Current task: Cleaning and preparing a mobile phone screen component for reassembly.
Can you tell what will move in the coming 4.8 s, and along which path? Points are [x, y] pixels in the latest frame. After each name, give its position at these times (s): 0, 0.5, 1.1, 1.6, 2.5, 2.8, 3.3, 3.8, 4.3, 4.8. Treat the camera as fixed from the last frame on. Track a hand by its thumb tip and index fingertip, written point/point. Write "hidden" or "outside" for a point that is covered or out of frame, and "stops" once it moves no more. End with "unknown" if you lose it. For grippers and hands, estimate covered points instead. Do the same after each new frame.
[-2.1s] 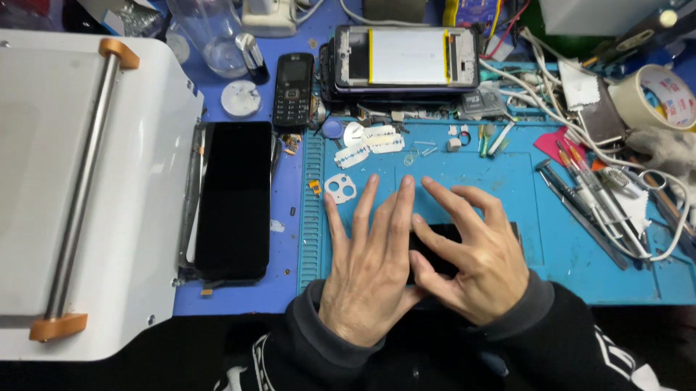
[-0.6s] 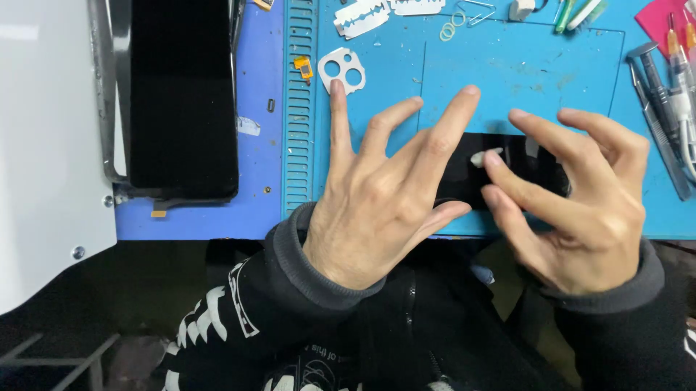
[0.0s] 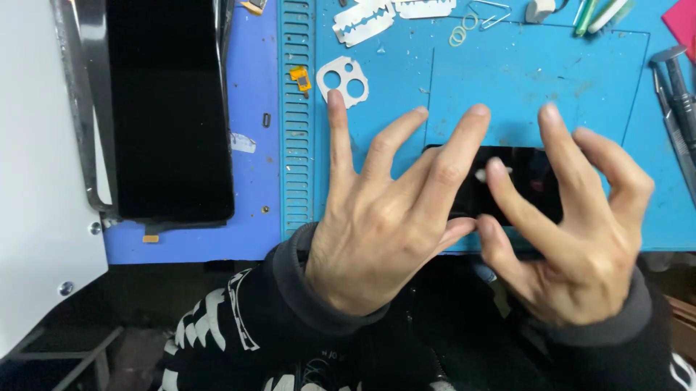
black phone screen panel: [502, 185] [502, 188] [503, 189] [509, 198] [509, 201] [513, 205] [509, 195] stops
small whitish cleaning wad: [488, 174] [485, 168] [486, 166] [482, 183] [490, 203] [495, 196] [477, 171] [487, 186] [475, 177] [470, 174]
left hand: [472, 223]/[483, 109] [476, 229]/[479, 121] [471, 234]/[481, 118] [473, 242]/[485, 119] [454, 240]/[473, 133] [470, 244]/[471, 130] [455, 224]/[471, 117] [457, 227]/[471, 117] [466, 225]/[472, 120] [462, 230]/[460, 110]
right hand: [486, 218]/[490, 171] [482, 203]/[492, 157] [489, 210]/[501, 164] [502, 234]/[486, 194] [509, 205]/[512, 200] [522, 205]/[516, 196] [459, 209]/[466, 150] [493, 237]/[491, 192] [485, 229]/[473, 181] [469, 224]/[469, 173]

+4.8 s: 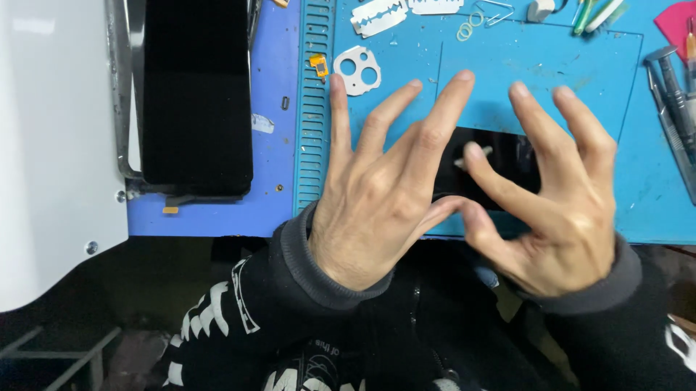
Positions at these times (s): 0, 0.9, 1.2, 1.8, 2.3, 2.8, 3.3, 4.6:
black phone screen panel: [509, 169] [504, 169] [518, 166] [531, 172] [529, 174] [502, 173] stops
small whitish cleaning wad: [471, 157] [474, 160] [475, 153] [478, 152] [459, 138] [535, 164] [485, 162] [476, 145]
left hand: [462, 211]/[461, 83] [459, 209]/[464, 80] [460, 207]/[465, 74] [463, 211]/[466, 69] [453, 206]/[468, 76] [460, 211]/[458, 87] [460, 210]/[459, 89] [457, 209]/[466, 88]
right hand: [469, 207]/[469, 156] [474, 208]/[479, 161] [464, 205]/[481, 156] [477, 206]/[487, 156] [466, 169]/[468, 123] [551, 178]/[549, 151] [488, 189]/[489, 151] [481, 194]/[474, 148]

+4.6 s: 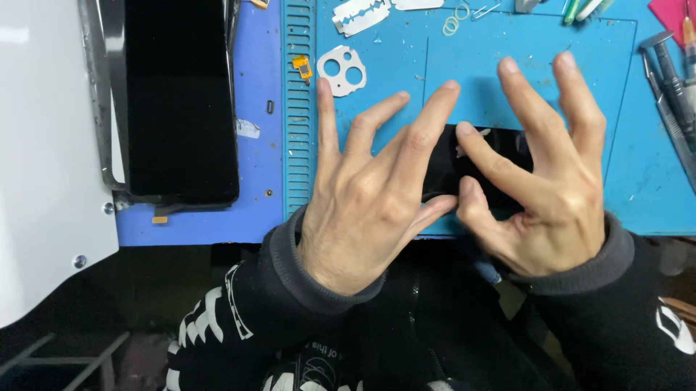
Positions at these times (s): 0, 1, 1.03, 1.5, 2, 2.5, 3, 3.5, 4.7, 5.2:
black phone screen panel: [497, 166] [505, 187] [503, 187] [485, 180] [477, 173] [477, 171] [479, 170] [473, 172] stops
small whitish cleaning wad: [469, 142] [469, 175] [469, 175] [451, 168] [449, 167] [431, 150] [441, 153] [429, 167] [425, 144] [423, 166]
left hand: [452, 208]/[454, 85] [452, 225]/[441, 96] [448, 222]/[440, 96] [437, 222]/[423, 94] [431, 219]/[406, 85] [422, 209]/[408, 75] [432, 207]/[418, 83] [422, 209]/[400, 78] [420, 204]/[404, 82] [424, 216]/[396, 85]
right hand: [475, 191]/[466, 145] [486, 182]/[475, 161] [488, 181]/[477, 162] [481, 187]/[442, 163] [465, 207]/[449, 172] [446, 202]/[429, 159] [440, 199]/[426, 156] [444, 218]/[430, 173] [421, 194]/[410, 146] [447, 217]/[426, 169]

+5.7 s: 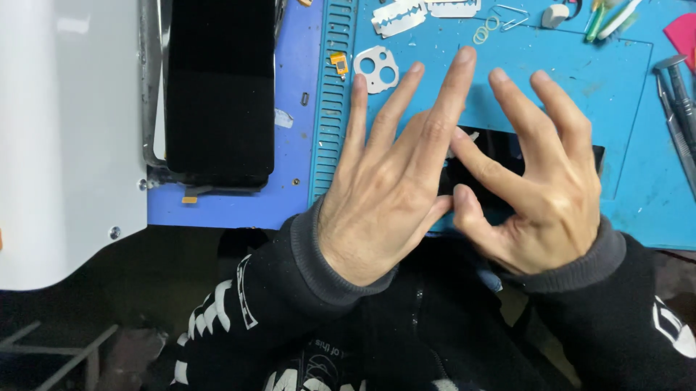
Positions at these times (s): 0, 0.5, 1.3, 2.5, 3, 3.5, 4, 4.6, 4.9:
black phone screen panel: [520, 172] [516, 174] [525, 167] [511, 159] [512, 160] [503, 163] [504, 163] [504, 162] [511, 165]
small whitish cleaning wad: [462, 143] [462, 165] [482, 145] [474, 134] [457, 105] [462, 127] [453, 114] [464, 114] [478, 138]
left hand: [455, 202]/[460, 74] [458, 216]/[448, 74] [474, 225]/[493, 185] [457, 216]/[468, 192] [463, 223]/[457, 212] [455, 223]/[453, 207] [452, 219]/[457, 213] [450, 223]/[447, 219] [452, 226]/[466, 205]
right hand: [469, 200]/[459, 149] [480, 202]/[466, 169] [505, 158]/[495, 134] [498, 177]/[482, 134] [479, 159]/[454, 120] [490, 168]/[457, 133] [479, 159]/[447, 129] [477, 154]/[446, 123] [549, 211]/[521, 184]

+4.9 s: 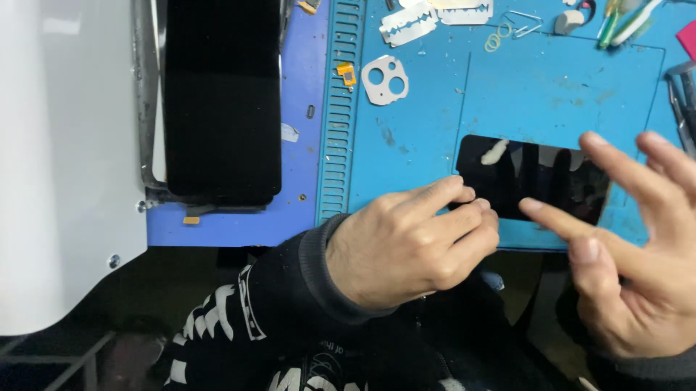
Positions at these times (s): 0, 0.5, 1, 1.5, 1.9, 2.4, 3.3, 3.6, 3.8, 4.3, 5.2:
black phone screen panel: [531, 181] [535, 186] [554, 191] [543, 186] [548, 190] [546, 190] [551, 188] [550, 188] [550, 187] [555, 190] [582, 191]
small whitish cleaning wad: [495, 152] [558, 152] [547, 180] [531, 167] [533, 182] [524, 169] [530, 174] [533, 177] [522, 155] [555, 174] [573, 161]
left hand: [467, 243]/[482, 223] [490, 252]/[489, 223] [495, 233]/[521, 132] [479, 229]/[499, 120] [486, 228]/[499, 130] [482, 229]/[500, 129] [486, 226]/[505, 129] [485, 224]/[503, 123] [477, 220]/[505, 123] [490, 223]/[494, 122] [503, 228]/[530, 121]
right hand: [571, 228]/[541, 199] [552, 171]/[550, 155] [562, 183]/[551, 165] [521, 212]/[521, 166] [532, 227]/[530, 183] [538, 218]/[527, 176] [530, 220]/[536, 174] [522, 216]/[533, 174] [515, 198]/[530, 150] [560, 187]/[567, 165] [544, 177]/[568, 136]

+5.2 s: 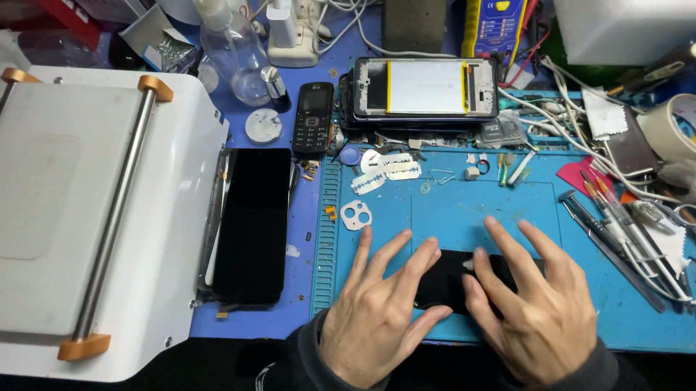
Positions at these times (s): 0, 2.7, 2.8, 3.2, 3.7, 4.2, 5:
black phone screen panel: [478, 282] [483, 278] [485, 277] [482, 269] [474, 293] [488, 312] [443, 299]
small whitish cleaning wad: [469, 264] hidden hidden [603, 219] [605, 268] [585, 268] [575, 262]
left hand: [445, 318]/[429, 242] [441, 306]/[428, 232] [444, 308]/[431, 231] [443, 292]/[437, 228] [473, 315]/[458, 253] [481, 331]/[468, 280] [436, 345]/[448, 330]

